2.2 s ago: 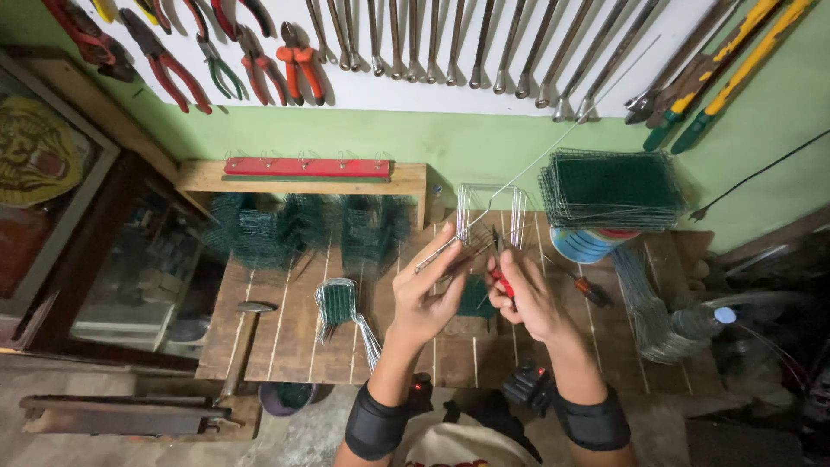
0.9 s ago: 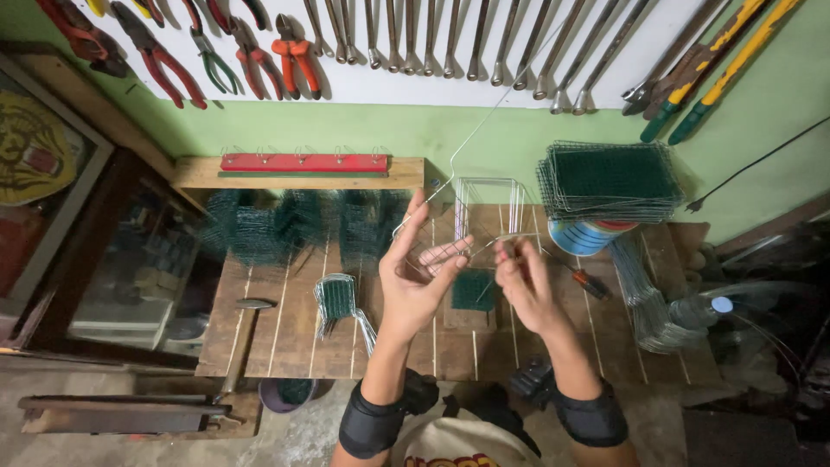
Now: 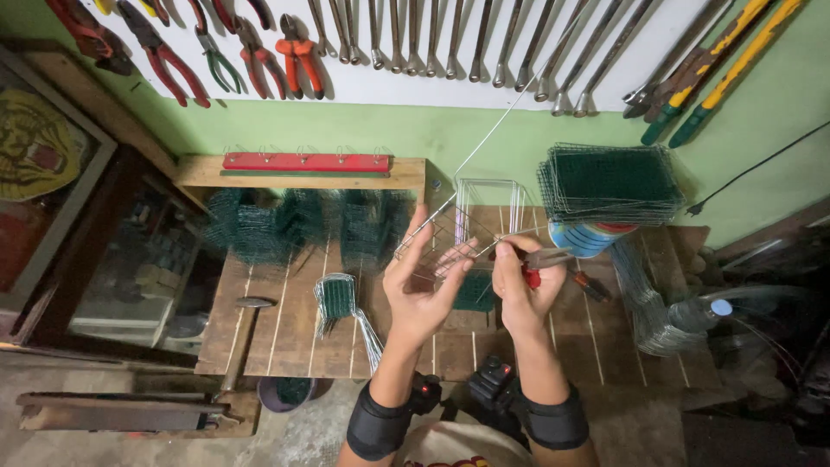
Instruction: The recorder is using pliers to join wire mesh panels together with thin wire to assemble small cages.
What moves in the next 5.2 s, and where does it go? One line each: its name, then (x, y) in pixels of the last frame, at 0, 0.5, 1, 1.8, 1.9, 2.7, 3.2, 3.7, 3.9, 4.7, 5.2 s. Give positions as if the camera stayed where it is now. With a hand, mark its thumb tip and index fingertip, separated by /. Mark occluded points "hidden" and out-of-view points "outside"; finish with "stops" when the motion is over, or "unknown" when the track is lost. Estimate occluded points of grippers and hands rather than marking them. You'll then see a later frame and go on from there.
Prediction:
red-handled needle-nose pliers: (534, 263) (528, 258) (525, 254) (524, 254) (523, 254) (530, 244) (529, 240) (519, 242) (515, 235) (534, 191) (587, 223)
bent wire frame with mesh panel: (456, 227) (455, 223) (448, 221) (444, 221) (445, 221) (450, 220) (451, 223) (447, 211) (458, 211) (478, 209) (511, 200)
left hand: (462, 264)/(434, 221) (462, 260)/(434, 220) (457, 259)/(424, 218) (457, 254)/(421, 210) (456, 253)/(421, 208) (460, 254)/(423, 204) (461, 252)/(421, 195) (459, 242)/(414, 191) (460, 243)/(433, 200) (459, 229)/(451, 195) (492, 224)/(473, 203)
right hand: (503, 249)/(500, 242) (497, 240)/(491, 234) (493, 239)/(489, 232) (494, 236)/(489, 233) (491, 236)/(486, 234) (497, 235)/(495, 238) (498, 232)/(495, 234) (492, 234)/(486, 224) (490, 226)/(494, 222) (505, 198)/(494, 194) (561, 209)/(561, 196)

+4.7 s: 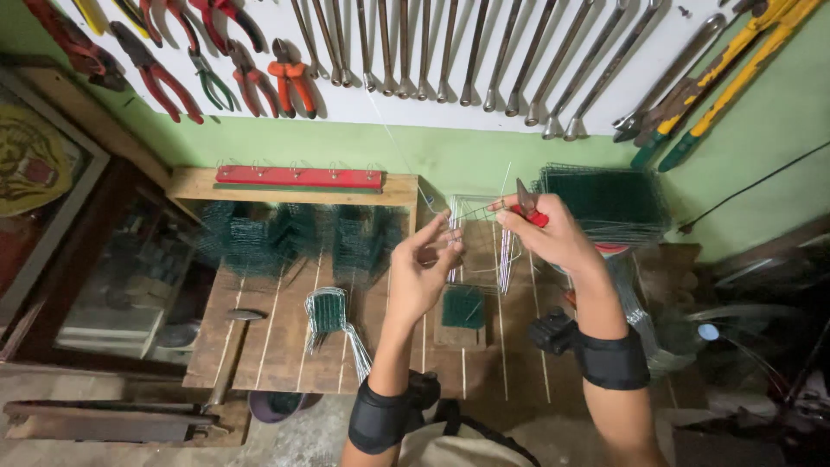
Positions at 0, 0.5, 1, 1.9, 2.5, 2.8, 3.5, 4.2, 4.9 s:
red-handled needle-nose pliers: (530, 211) (583, 245) (593, 250) (592, 246) (587, 246) (579, 246) (578, 244) (563, 250) (547, 271)
bent wire frame with mesh panel: (475, 227) (508, 219) (525, 247) (530, 246) (527, 245) (513, 242) (510, 240) (495, 232) (483, 221)
left hand: (455, 247)/(448, 212) (488, 242)/(469, 220) (514, 263)/(506, 243) (521, 271)/(522, 257) (514, 274)/(518, 270) (502, 268)/(505, 259) (500, 265)/(502, 258) (490, 261)/(490, 252) (476, 255)/(473, 245)
right hand: (502, 217)/(491, 213) (557, 231)/(558, 217) (571, 229)/(569, 228) (569, 222)/(570, 227) (562, 222)/(562, 230) (557, 225)/(555, 218) (559, 224)/(556, 213) (536, 237)/(536, 219) (513, 258)/(514, 244)

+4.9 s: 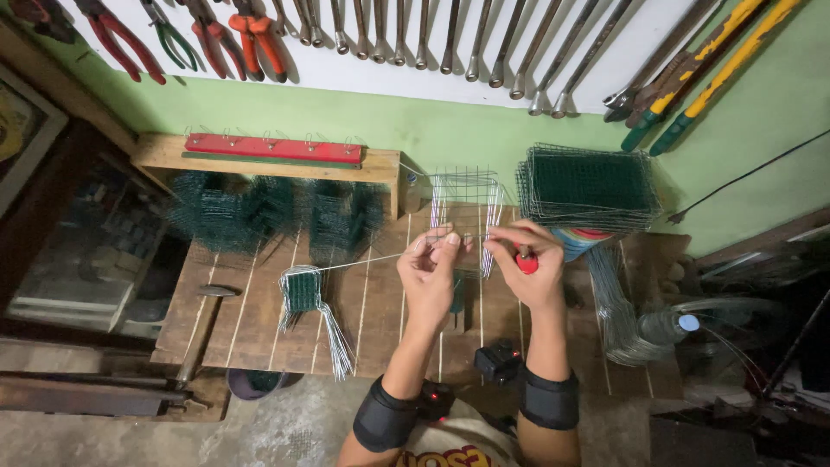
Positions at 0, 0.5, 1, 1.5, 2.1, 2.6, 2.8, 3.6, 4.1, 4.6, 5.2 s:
red-handled needle-nose pliers: (525, 258) (528, 248) (558, 234) (561, 233) (560, 230) (558, 228) (559, 229) (536, 252) (524, 260) (521, 259) (528, 259)
bent wire frame with mesh panel: (462, 205) (468, 213) (492, 228) (494, 231) (494, 230) (494, 229) (493, 228) (465, 209) stops
left hand: (453, 240)/(451, 230) (457, 242)/(458, 232) (474, 258)/(475, 248) (475, 256)/(477, 248) (474, 255)/(479, 248) (476, 255)/(483, 246) (475, 255)/(481, 247) (458, 244)/(459, 236) (457, 245)/(461, 244) (459, 245)/(460, 236) (450, 248)/(449, 234)
right hand: (491, 244)/(493, 230) (498, 246)/(508, 206) (534, 220)/(530, 214) (536, 219)/(535, 218) (533, 214)/(535, 220) (532, 213)/(535, 216) (532, 214)/(530, 215) (498, 251)/(508, 229) (489, 250)/(495, 235) (489, 248)/(497, 234) (488, 244)/(503, 240)

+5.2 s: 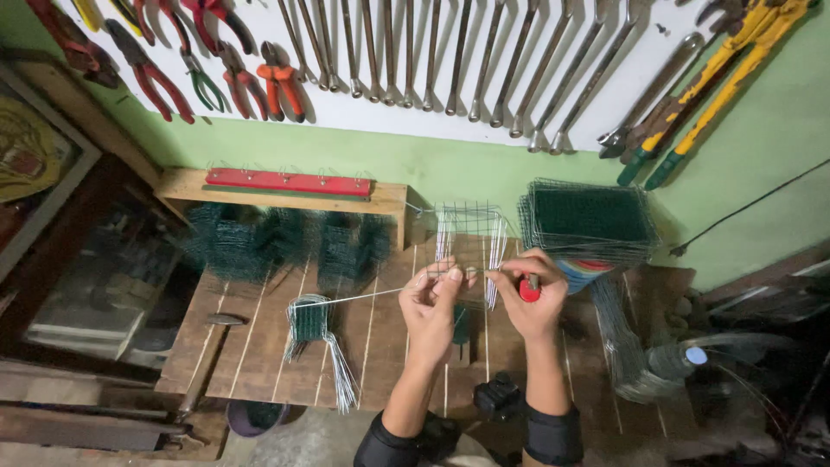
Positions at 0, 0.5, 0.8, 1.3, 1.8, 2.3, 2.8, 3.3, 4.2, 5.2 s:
red-handled needle-nose pliers: (529, 287) (509, 280) (496, 283) (478, 285) (480, 273) (461, 280) (454, 273) (454, 274) (469, 268) (455, 310)
bent wire frame with mesh panel: (467, 237) (463, 239) (455, 237) (441, 240) (427, 241) (423, 241) (416, 243) (417, 241) (426, 246) (433, 256)
left hand: (454, 275)/(453, 262) (444, 274)/(442, 266) (434, 275)/(434, 266) (434, 278)/(421, 261) (438, 269)/(428, 255) (432, 271)/(420, 253) (429, 271)/(418, 255) (428, 272)/(417, 251) (425, 280)/(416, 256) (434, 280)/(422, 267)
right hand: (491, 272)/(505, 268) (479, 271)/(477, 270) (468, 273)/(468, 272) (450, 275)/(455, 277) (457, 266)/(461, 255) (457, 281)/(460, 282) (450, 276)/(454, 279) (448, 276)/(454, 284) (437, 277)/(464, 256) (462, 284)/(445, 301)

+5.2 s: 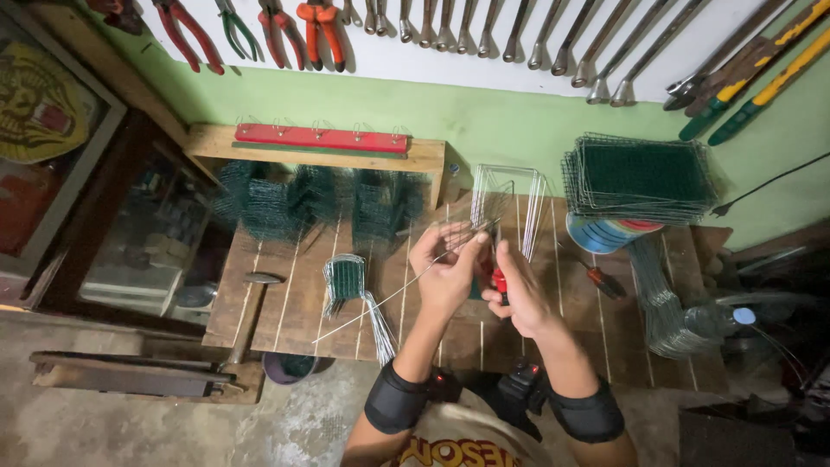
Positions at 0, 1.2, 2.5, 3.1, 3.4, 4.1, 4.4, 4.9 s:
red-handled needle-nose pliers: (498, 269) (501, 274) (498, 275) (499, 252) (501, 250) (505, 250) (508, 251) (519, 239)
right hand: (507, 243)/(486, 260) (510, 246)/(486, 272) (506, 249)/(488, 274) (496, 249)/(491, 259) (500, 248)/(500, 258) (500, 250)/(507, 246) (500, 252)/(507, 248) (502, 255)/(509, 231)

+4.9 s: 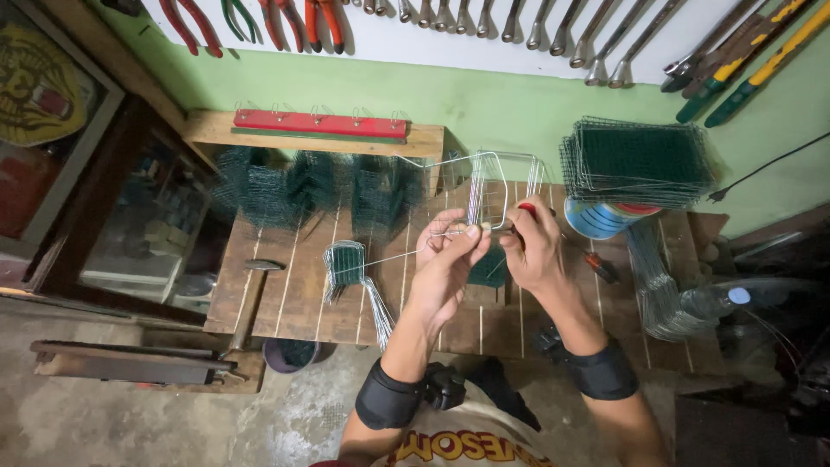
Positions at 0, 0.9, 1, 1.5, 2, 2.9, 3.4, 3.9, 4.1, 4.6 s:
red-handled needle-nose pliers: (517, 221) (512, 237) (512, 237) (514, 235) (517, 235) (525, 227) (521, 234) (509, 235) stops
left hand: (470, 233)/(462, 210) (476, 234)/(472, 214) (474, 235)/(471, 214) (475, 236)/(472, 214) (477, 236)/(472, 215) (474, 215)/(455, 177) (466, 212)/(445, 176) (469, 218)/(459, 194) stops
right hand: (501, 236)/(508, 214) (504, 244)/(512, 236) (503, 244)/(513, 238) (508, 242)/(516, 233) (506, 241)/(513, 230) (497, 222)/(489, 210) (489, 217)/(495, 207) (485, 215)/(491, 205) (488, 212)/(495, 205) (493, 217)/(497, 214)

